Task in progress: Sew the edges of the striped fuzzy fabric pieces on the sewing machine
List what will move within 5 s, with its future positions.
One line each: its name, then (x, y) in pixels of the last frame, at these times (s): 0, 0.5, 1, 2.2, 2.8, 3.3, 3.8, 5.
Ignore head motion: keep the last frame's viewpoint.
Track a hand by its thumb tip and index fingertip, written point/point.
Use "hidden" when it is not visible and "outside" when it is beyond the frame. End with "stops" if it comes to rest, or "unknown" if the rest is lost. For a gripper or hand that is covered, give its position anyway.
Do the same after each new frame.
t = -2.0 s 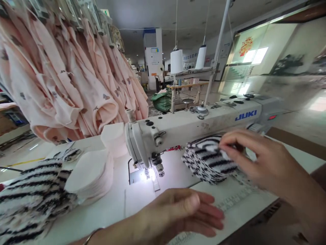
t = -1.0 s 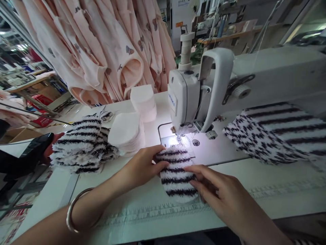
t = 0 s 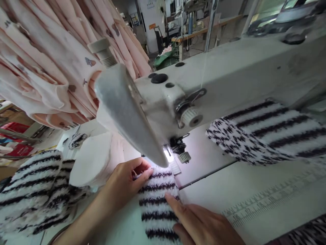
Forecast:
striped fuzzy fabric piece: (159, 203) (163, 203) (159, 191) (161, 191) (156, 191) (155, 181) (150, 166) (152, 173)
left hand: (152, 170)/(150, 174) (150, 177)/(157, 168) (155, 187)/(166, 167) (149, 202)/(151, 208) (153, 213)/(165, 208) (153, 206)/(166, 200) (151, 183)/(161, 177) (148, 176)/(155, 174)
right hand: (182, 219)/(166, 197) (194, 206)/(172, 186) (181, 192)/(164, 174) (179, 177)/(175, 187) (193, 230)/(170, 209) (181, 219)/(166, 201) (176, 194)/(160, 178) (185, 186)/(162, 173)

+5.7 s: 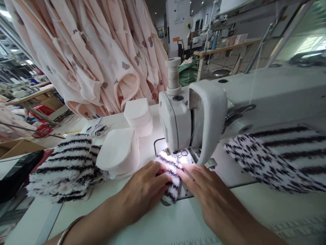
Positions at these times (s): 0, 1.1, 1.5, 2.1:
striped fuzzy fabric piece: (169, 176) (171, 166) (169, 167) (160, 148)
left hand: (165, 184)/(174, 184) (180, 186)/(182, 188) (182, 190)/(187, 189) (168, 167)/(173, 165)
right hand: (200, 189)/(177, 172) (226, 200)/(195, 177) (209, 203)/(186, 179) (204, 187)/(181, 172)

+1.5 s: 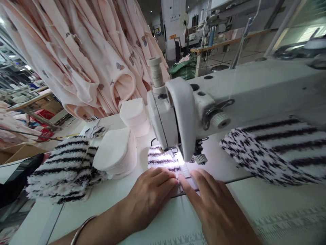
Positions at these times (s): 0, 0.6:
striped fuzzy fabric piece: (164, 165) (156, 147)
left hand: (176, 187)/(181, 186) (163, 165)/(169, 163)
right hand: (203, 199)/(181, 176) (198, 184)/(176, 170)

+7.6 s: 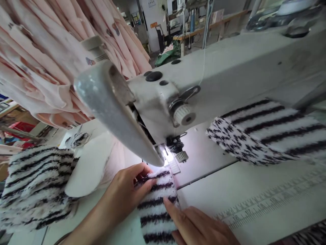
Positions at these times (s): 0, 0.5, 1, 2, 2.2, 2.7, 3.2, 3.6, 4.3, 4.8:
striped fuzzy fabric piece: (158, 206) (160, 209) (157, 194) (160, 189) (161, 189) (155, 190) (152, 177) (147, 164) (146, 169) (154, 172)
left hand: (155, 179)/(151, 181) (148, 185)/(152, 172) (155, 186)/(164, 170) (151, 194)/(153, 198) (151, 195)/(154, 198) (156, 217)/(170, 212) (150, 193)/(163, 190) (150, 181)/(160, 172) (148, 171)/(154, 172) (148, 175)/(153, 172)

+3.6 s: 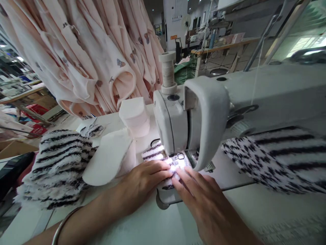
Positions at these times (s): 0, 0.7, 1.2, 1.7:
striped fuzzy fabric piece: (163, 165) (161, 171) (168, 175) (167, 183)
left hand: (166, 183)/(177, 176) (163, 173)/(168, 175) (161, 176)/(167, 175) (165, 181)/(171, 180)
right hand: (196, 196)/(173, 180) (195, 196)/(173, 174) (198, 189)/(175, 174) (199, 188)/(176, 175)

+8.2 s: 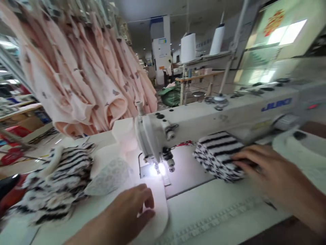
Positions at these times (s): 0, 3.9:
striped fuzzy fabric piece: (225, 150) outside
left hand: (148, 209)/(148, 210) (136, 227)/(143, 217)
right hand: (241, 161)/(238, 162) outside/(163, 209)

